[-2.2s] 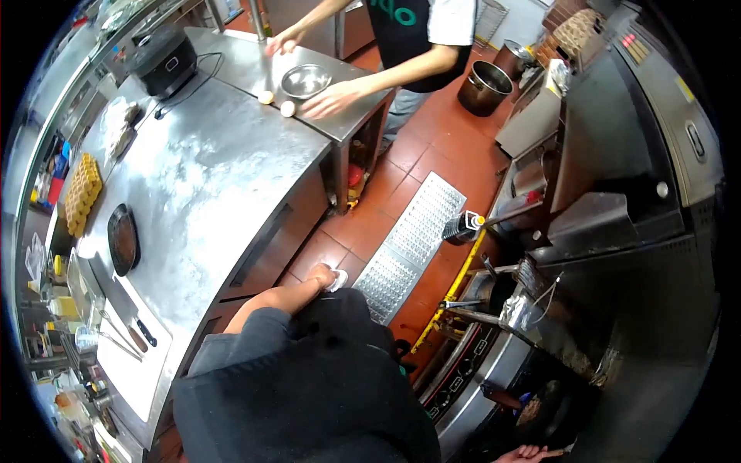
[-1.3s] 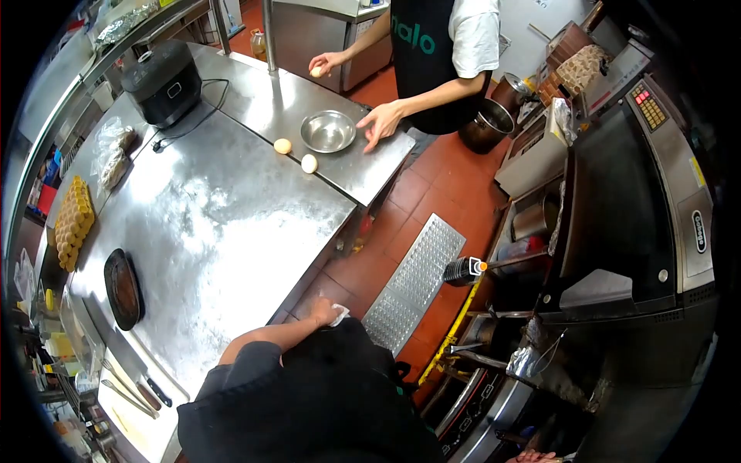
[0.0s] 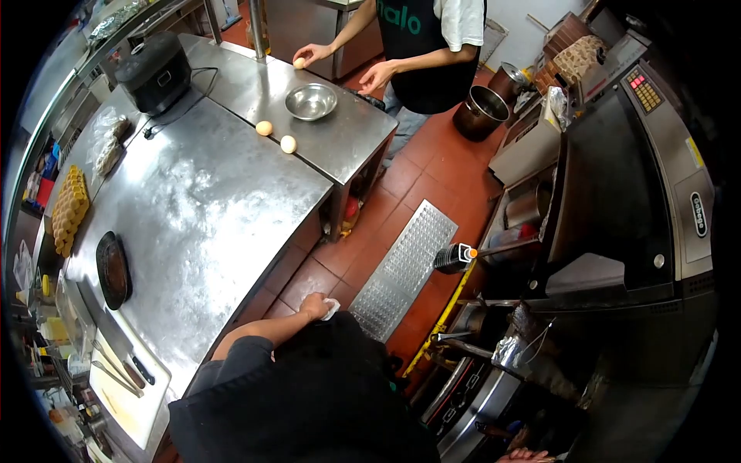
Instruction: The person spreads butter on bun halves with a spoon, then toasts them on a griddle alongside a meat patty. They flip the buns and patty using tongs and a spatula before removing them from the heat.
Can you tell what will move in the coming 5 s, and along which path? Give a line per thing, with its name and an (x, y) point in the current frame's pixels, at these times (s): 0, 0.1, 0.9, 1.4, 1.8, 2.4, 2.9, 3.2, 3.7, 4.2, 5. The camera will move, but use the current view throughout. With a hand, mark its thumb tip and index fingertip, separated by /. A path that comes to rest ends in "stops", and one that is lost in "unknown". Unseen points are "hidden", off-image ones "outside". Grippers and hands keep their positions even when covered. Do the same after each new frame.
crumpled white paper towel: (331, 308) (331, 308) (342, 313) (357, 399) (329, 427) (306, 431) (312, 449) (280, 422) (269, 393) (277, 389) (279, 399)
metal spatula with wooden handle: hidden hidden hidden (460, 409) (359, 410) (350, 424) (354, 437) (314, 400) (292, 364) (303, 363) (322, 382)
left hand: (333, 305)/(326, 302) (334, 304)/(327, 301) (344, 308)/(333, 307) (393, 391)/(389, 392) (355, 416)/(345, 421) (334, 429)/(323, 428) (341, 444)/(327, 444) (306, 414)/(294, 415) (295, 379)/(283, 384) (305, 380)/(292, 383) (309, 393)/(296, 391)
right hand: (548, 452)/(553, 458) (548, 452)/(553, 459) (535, 453)/(533, 445) (417, 427)/(458, 428) (362, 456)/(368, 453) outside outside (405, 446)/(395, 450) (415, 447)/(406, 449) (404, 450)/(408, 450) (404, 442)/(404, 441)

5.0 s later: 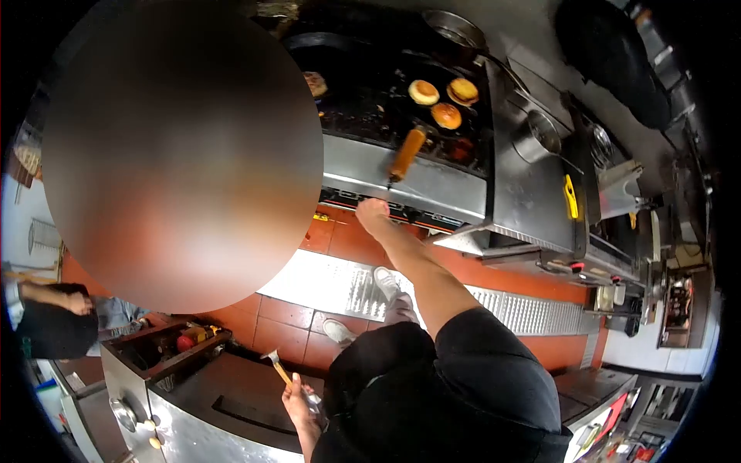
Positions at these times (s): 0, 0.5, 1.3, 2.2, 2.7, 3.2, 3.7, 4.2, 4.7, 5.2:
crumpled white paper towel: (314, 403) (349, 357) (356, 319) (394, 322) (386, 325) (379, 312) (383, 246) (403, 221) hidden hidden
metal spatula with wooden handle: (279, 367) (323, 320) (336, 286) (361, 294) (357, 301) (352, 283) (331, 222) (356, 187) (400, 213) (371, 221)
yellow long-nosed lighter: (571, 196) (571, 196) (535, 219) (479, 99) (499, 118) (562, 214) (572, 203) stops
left hand: (296, 376)/(300, 388) (333, 326)/(338, 340) (345, 291)/(348, 303) (373, 297)/(382, 306) (366, 302)/(374, 312) (362, 285)/(369, 298) (366, 223)/(349, 219) (387, 189)/(378, 185) (435, 216)/(435, 222) (409, 230)/(409, 233)
right hand: (368, 215)/(368, 215) (517, 218)/(516, 216) (538, 236)/(536, 230) (490, 101)/(490, 110) (514, 122)/(504, 128) (570, 220)/(569, 218) (553, 116)/(555, 109) (503, 88)/(511, 84) (496, 87)/(502, 90) (508, 95)/(513, 97)

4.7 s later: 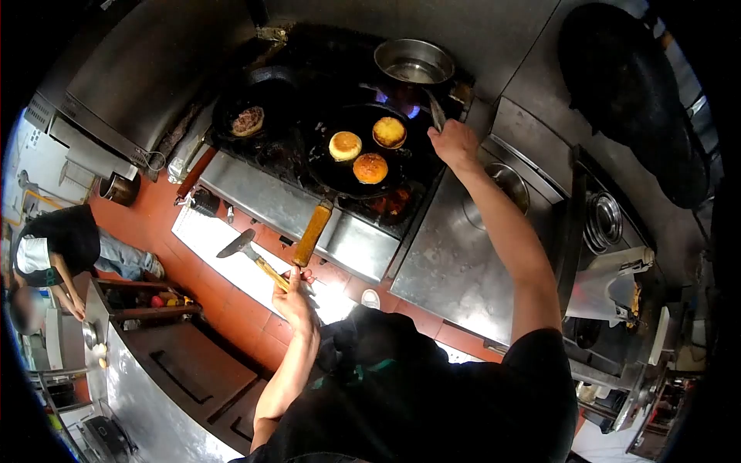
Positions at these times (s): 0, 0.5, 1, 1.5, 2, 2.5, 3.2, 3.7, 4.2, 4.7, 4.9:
crumpled white paper towel: hidden hidden hidden hidden (204, 303) (200, 338) (201, 328) (200, 329) (199, 324) (202, 326) (204, 320)
metal spatula with wooden handle: (254, 256) (242, 255) (197, 267) (214, 233) (212, 149) (242, 118) (247, 121) (247, 121) (237, 102) (271, 94) (278, 106)
left hand: (292, 267)/(294, 272) (278, 271)/(278, 274) (244, 289)/(247, 295) (236, 324)/(228, 295) (211, 298)/(213, 303) (204, 326)/(211, 336) (204, 318)/(210, 328) (203, 318)/(209, 327) (203, 315)/(210, 324) (207, 315)/(213, 324) (209, 309)/(215, 319)
right hand: (431, 130)/(448, 134) (445, 141)/(461, 144) (398, 202)/(398, 187) (205, 291)/(202, 265) (226, 182)/(227, 174) (261, 116)/(258, 112) (267, 119)/(265, 116) (265, 118)/(263, 117) (256, 103)/(255, 99) (291, 84)/(292, 81) (299, 95)/(298, 92)

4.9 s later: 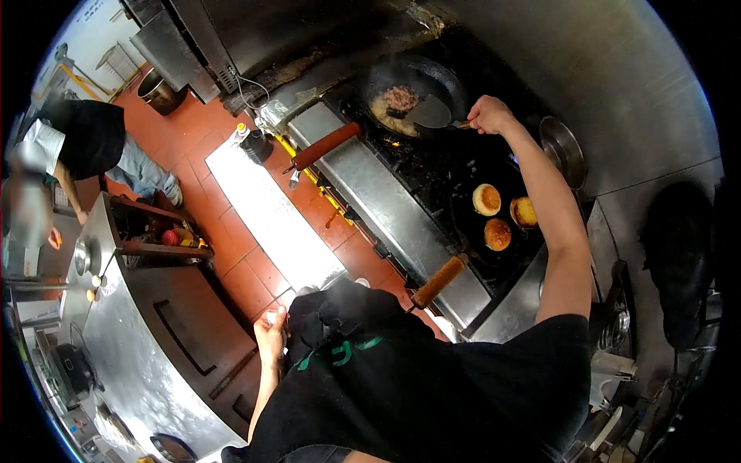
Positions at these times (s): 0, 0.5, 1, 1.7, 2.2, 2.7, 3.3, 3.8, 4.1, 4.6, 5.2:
crumpled white paper towel: (272, 317) (230, 261) (230, 225) (234, 218) (234, 222) (233, 224) (238, 223) (235, 235) (248, 270) (247, 397) outside
metal spatula with wooden handle: (445, 119) (423, 107) (424, 99) (430, 80) (406, 115) (430, 97) (397, 66) (292, 163) (224, 250) (165, 362) outside
meat patty: (399, 98) (388, 91) (388, 83) (392, 105) stops
left hand: (283, 308)/(285, 318) (242, 253)/(244, 265) (241, 218)/(240, 231) (244, 213)/(243, 226) (245, 217)/(244, 229) (245, 220)/(245, 234) (250, 219)/(249, 232) (247, 230)/(247, 241) (236, 258)/(238, 255) (245, 399)/(240, 394) outside
right hand: (475, 125)/(472, 120) (452, 107)/(452, 107) (460, 93)/(455, 98) (462, 78)/(456, 83) (440, 115)/(433, 120) (461, 105)/(456, 108) (406, 71)/(411, 70) (404, 88)/(400, 79) (417, 65)/(406, 50) (160, 348)/(159, 345) outside

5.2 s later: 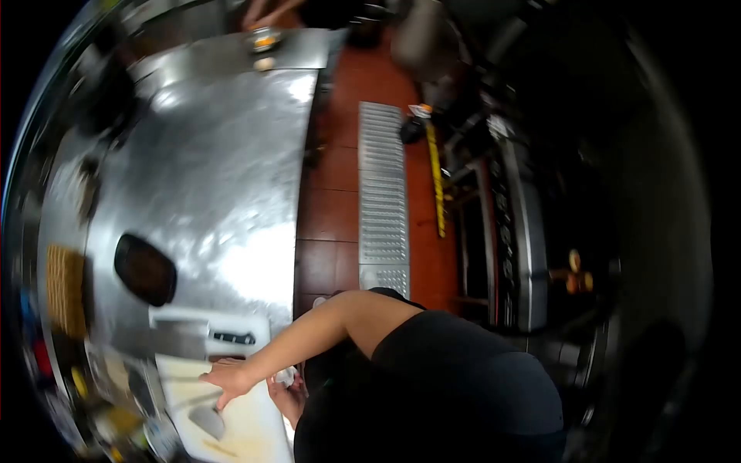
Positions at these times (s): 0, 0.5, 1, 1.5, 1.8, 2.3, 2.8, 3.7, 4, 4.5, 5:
crumpled white paper towel: (286, 375) (411, 286) (559, 230) (572, 238) (577, 241) (587, 237) (600, 241) (579, 257) (572, 262) (546, 243) (478, 279)
pale bottom bun half: (573, 260) (573, 260) (573, 260) (571, 263) (582, 259) (589, 251) (601, 254) (577, 258) stops
left hand: (276, 374)/(275, 364) (411, 262)/(417, 264) (564, 239)/(567, 231) (573, 255)/(577, 270) (580, 259)/(584, 257) (599, 256)/(588, 252) (613, 252)/(602, 261) (569, 280)/(574, 292) (578, 279)/(576, 279) (555, 244)/(547, 246) (491, 277)/(487, 287)
right hand: (214, 399)/(210, 377) (420, 278)/(420, 275) (567, 314)/(567, 314) (549, 325)/(549, 325) (552, 321)/(550, 323) (548, 322)/(549, 324) (541, 325)/(540, 328) (539, 325)/(537, 329) (537, 325)/(536, 328) (537, 323)/(538, 325) (527, 336)/(529, 336)

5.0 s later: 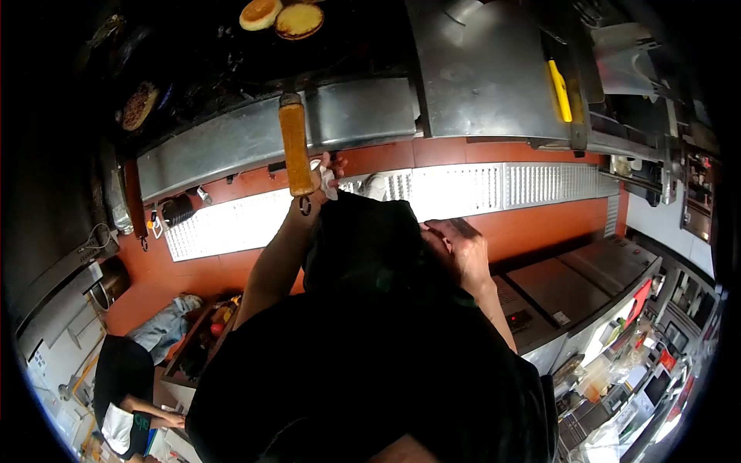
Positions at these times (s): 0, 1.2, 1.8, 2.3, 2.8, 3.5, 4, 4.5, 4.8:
crumpled white paper towel: (328, 182) (346, 169) (347, 170) hidden hidden hidden (273, 9) hidden hidden
toasted top bun half: outside outside outside outside outside (444, 20) (439, 48) (446, 54) (446, 65)
left hand: (322, 157)/(337, 160) (343, 148)/(319, 152) (343, 151)/(330, 149) (311, 194)/(302, 196) (211, 177)/(210, 184) outside outside outside outside
right hand: (428, 232)/(430, 222) (445, 228)/(444, 220) (446, 228)/(445, 219) (412, 59)/(401, 12) outside (447, 54)/outside (438, 80)/(423, 5) (440, 89)/(436, 17) (440, 98)/(440, 30)

